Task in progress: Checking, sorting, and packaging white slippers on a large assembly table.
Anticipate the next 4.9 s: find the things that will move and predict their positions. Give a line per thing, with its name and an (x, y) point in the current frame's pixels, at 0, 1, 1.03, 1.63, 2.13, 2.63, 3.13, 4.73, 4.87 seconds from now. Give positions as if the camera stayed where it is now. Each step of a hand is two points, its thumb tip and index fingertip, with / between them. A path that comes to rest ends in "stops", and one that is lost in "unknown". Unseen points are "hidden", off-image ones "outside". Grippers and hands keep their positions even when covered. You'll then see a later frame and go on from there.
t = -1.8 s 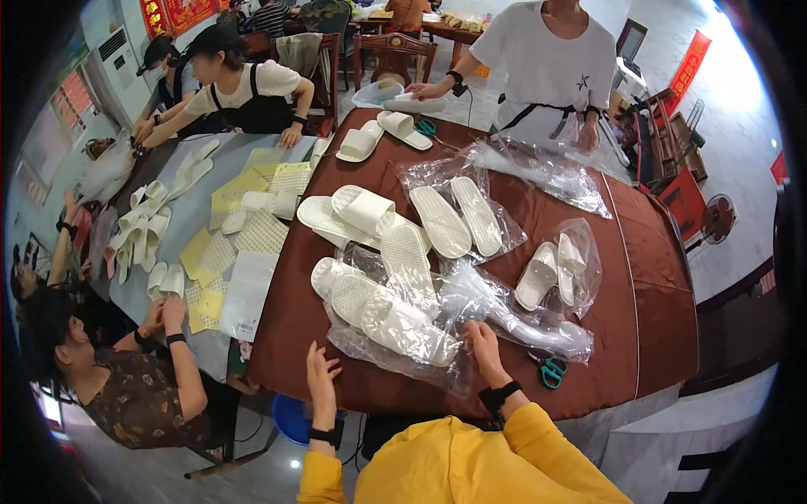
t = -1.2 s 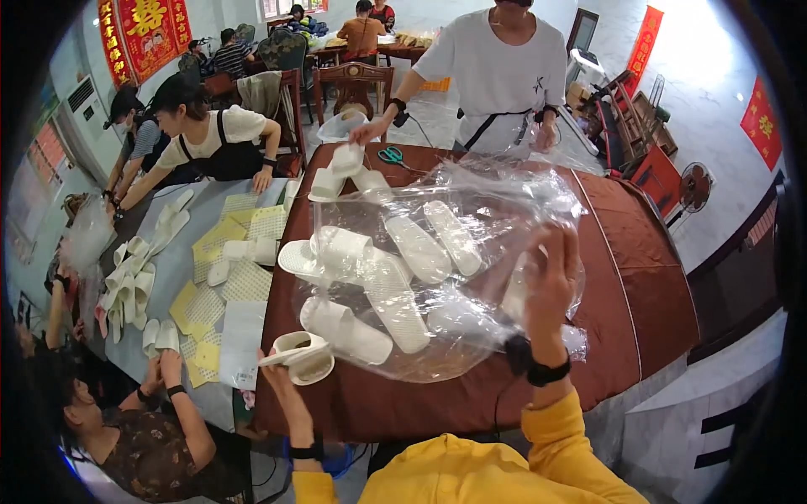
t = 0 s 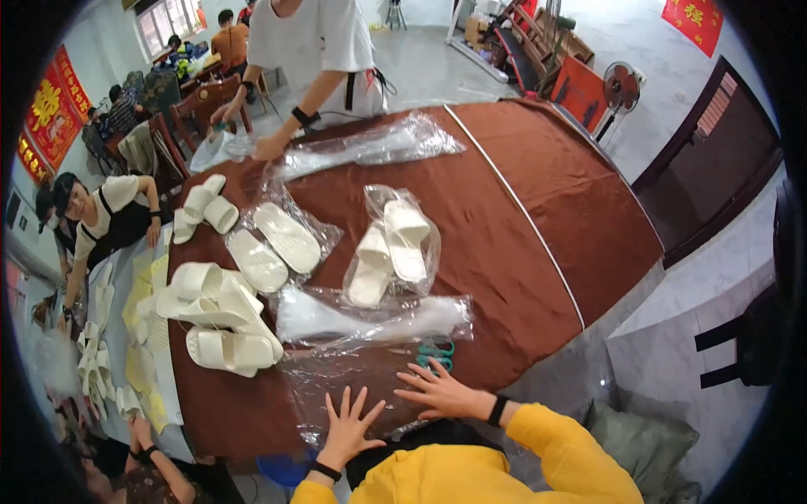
clear plastic bag: (359, 384) (392, 387) (393, 389) (390, 381) (390, 381) (390, 381) (390, 381) hidden hidden
clear plastic bag: (393, 246) (393, 246) (393, 246) (393, 246) (382, 248) (246, 252) (115, 253) (403, 389) (408, 400)
pair of white slippers: (388, 252) (388, 252) (388, 252) (388, 252) (390, 256) (326, 242) (197, 316) hidden hidden
left hand: (384, 443)/(383, 404) (400, 435)/(399, 396) (392, 436)/(393, 399) (373, 396)/(367, 370) (382, 309)/(395, 312) (222, 321)/(217, 308) (291, 345)/(277, 325) (349, 395)/(342, 373) (353, 369)/(356, 352)
right hand: (422, 412)/(399, 391) (449, 416)/(420, 398) (449, 413)/(419, 401) (457, 204)/(438, 193) (387, 205)/(386, 201) (315, 158)/(314, 155) (180, 123)/(170, 88) (463, 333)/(466, 331) (460, 336)/(462, 332)

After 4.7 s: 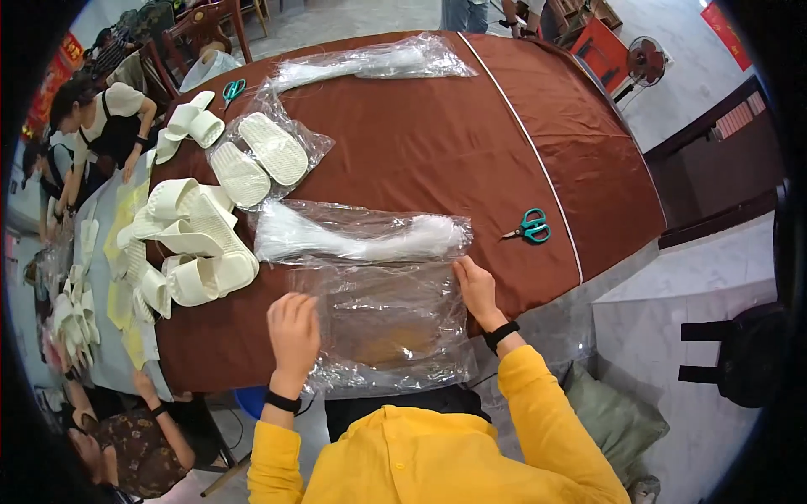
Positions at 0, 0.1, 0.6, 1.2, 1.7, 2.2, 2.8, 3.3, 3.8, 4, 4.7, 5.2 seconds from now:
clear plastic bag: (385, 321) (389, 334) (389, 332) (379, 327) (376, 313) (366, 306) (366, 306) hidden hidden hidden hidden hidden
clear plastic bag: (265, 151) (265, 151) (265, 151) (265, 151) (265, 151) (265, 151) (159, 133) (161, 262) (375, 317) (375, 324) (383, 319) (373, 313)
pair of white slippers: (257, 160) (257, 160) (257, 160) (257, 160) (257, 160) (257, 160) (147, 146) hidden hidden hidden hidden hidden
left hand: (326, 324)/(319, 298) (331, 294)/(336, 275) (321, 289)/(317, 258) (353, 372)/(373, 326) (348, 370)/(353, 334) (342, 322)/(345, 307) (352, 316)/(354, 300) (350, 317)/(352, 300) (316, 316)/(320, 291) (250, 303)/(251, 290) (355, 380)/(368, 327) (350, 366)/(371, 326)
right hand: (455, 265)/(458, 264) (451, 268)/(453, 264) (451, 266)/(456, 265) (440, 370)/(417, 322) (450, 341)/(419, 311) (333, 161)/(337, 167) (133, 115)/(138, 108) (211, 377)/(196, 374) (442, 336)/(411, 344) (438, 335)/(413, 346) (593, 327)/(595, 306) (454, 345)/(433, 323)

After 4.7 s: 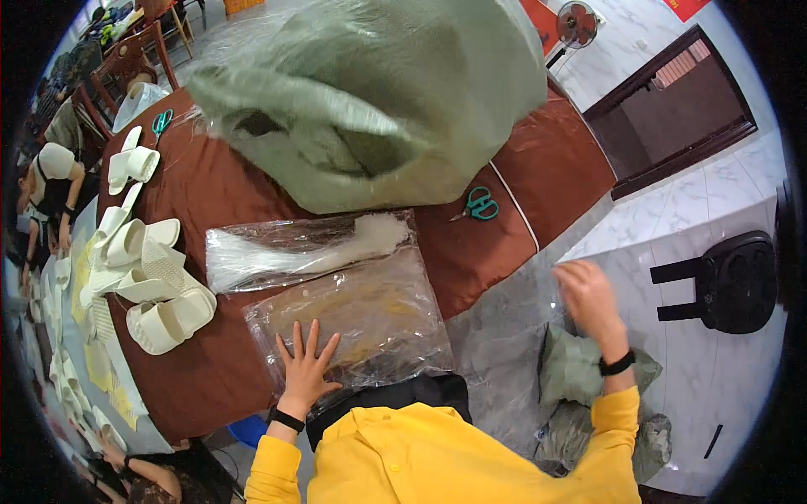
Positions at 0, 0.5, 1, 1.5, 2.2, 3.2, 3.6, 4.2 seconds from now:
teal-handled scissors: (478, 205) (478, 205) (478, 205) (478, 205) (471, 256) (275, 338) (284, 348) (284, 348)
clear bag of white plastic ties: (309, 249) (309, 249) (284, 252) (279, 285) (306, 294) stops
large green woven sack: (372, 101) (372, 101) (372, 101) (372, 101) (372, 101) (372, 101) (308, 86) (318, 42)
left hand: (338, 390)/(338, 336) (330, 377)/(340, 335) (341, 320)/(332, 295) (310, 323)/(312, 313) (308, 345)/(302, 318) (259, 350)/(246, 337) (246, 257)/(239, 251) (256, 256)/(259, 248)
right hand: (561, 294)/(559, 273) (426, 337)/(400, 319) (383, 234)/(368, 225) (405, 323)/(394, 304) (473, 236)/(480, 226) (385, 222)/(389, 202) (459, 93)/(452, 93) outside

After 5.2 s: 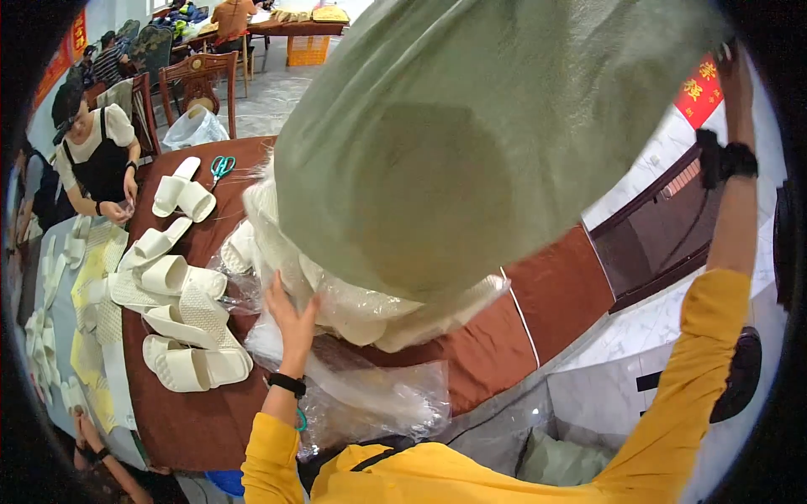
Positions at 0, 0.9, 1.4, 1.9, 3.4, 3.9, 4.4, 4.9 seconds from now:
heap of bagged white slippers: (353, 283) (362, 252) (365, 265) (360, 285) (387, 285) (353, 289) (302, 316) (302, 316)
clear plastic bag: hidden (326, 327) (326, 327) (326, 327) (339, 344) (258, 385) (136, 440) (113, 406)
pair of white slippers: hidden (325, 332) (325, 332) (325, 332) (323, 336) (264, 367) (169, 376) (139, 371)
left hand: (310, 300)/(272, 274) (286, 341)/(275, 317) (237, 317)/(226, 294) (274, 326)/(244, 295) (282, 372)/(275, 356) (221, 412)/(223, 402) (123, 430)/(117, 406) (95, 361)/(95, 352)
right hand: (715, 68)/(717, 59) (478, 296)/(473, 288) (446, 311)/(468, 274) (509, 302)/(513, 280) (501, 324)/(512, 311) (405, 367)/(393, 347) (363, 400)/(349, 385) (309, 407)/(290, 395)

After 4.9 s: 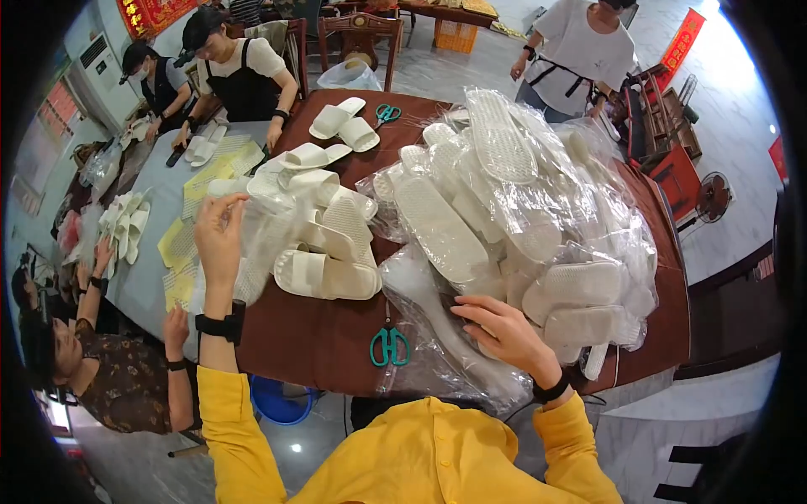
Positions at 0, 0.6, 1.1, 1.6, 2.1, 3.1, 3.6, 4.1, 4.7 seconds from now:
clear bag of white plastic ties: (448, 328) (448, 328) (448, 328) (448, 328) (448, 328) (448, 328) (448, 328) (433, 332) (419, 311)
clear plastic bag: (267, 239) (292, 248) (262, 234) (231, 203) (429, 326) (468, 396) (464, 383) (414, 380) (414, 380)
pair of white slippers: (267, 246) (281, 259) (268, 247) (242, 228) (301, 275) stops
left hand: (240, 205)/(243, 198) (257, 244)/(268, 232) (210, 279)/(199, 243) (318, 312)/(293, 282) (392, 370)/(401, 351) (433, 411)/(450, 386) (412, 422)/(449, 395) (388, 401)/(424, 388) (386, 407)/(411, 379)
right hand: (470, 327)/(460, 309) (310, 216)/(296, 206) (236, 176)/(226, 169) (186, 114)/(160, 89) (529, 320)/(516, 297) (485, 389)/(483, 360) (534, 393)/(543, 379) (490, 391)/(500, 374) (499, 362)/(504, 345)

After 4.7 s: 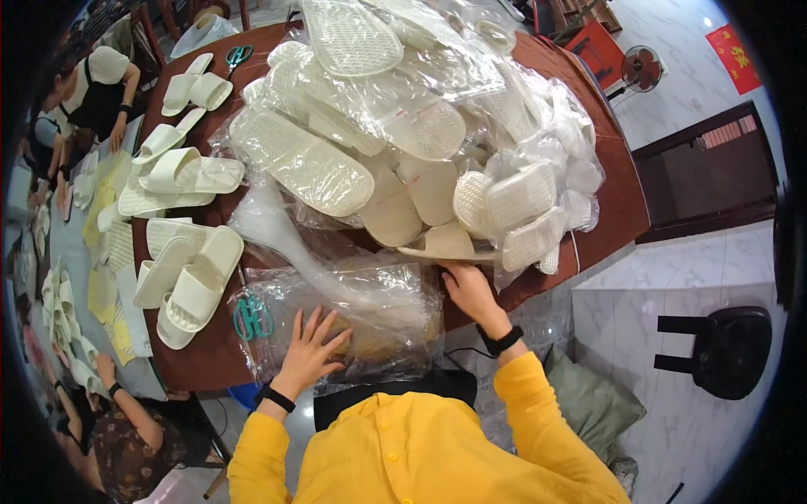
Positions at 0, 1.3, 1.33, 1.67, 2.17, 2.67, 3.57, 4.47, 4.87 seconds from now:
pair of white slippers in clear bag: hidden hidden hidden hidden (497, 309) (427, 306) (515, 336) (387, 439) (218, 300)
left hand: (340, 369)/(350, 332) (346, 342)/(350, 303) (342, 340)/(346, 299) (330, 339)/(336, 298) (468, 332)/(488, 304) (404, 309)/(430, 283) (456, 340)/(475, 312) (353, 390)/(347, 349) (315, 367)/(326, 341)
right hand: (439, 283)/(438, 262) (405, 286)/(397, 256) (400, 285)/(392, 254) (489, 332)/(494, 312) (543, 289)/(542, 284) (432, 320)/(428, 321) (517, 356)/(518, 363) (532, 342)/(517, 271) (344, 262)/(353, 226)

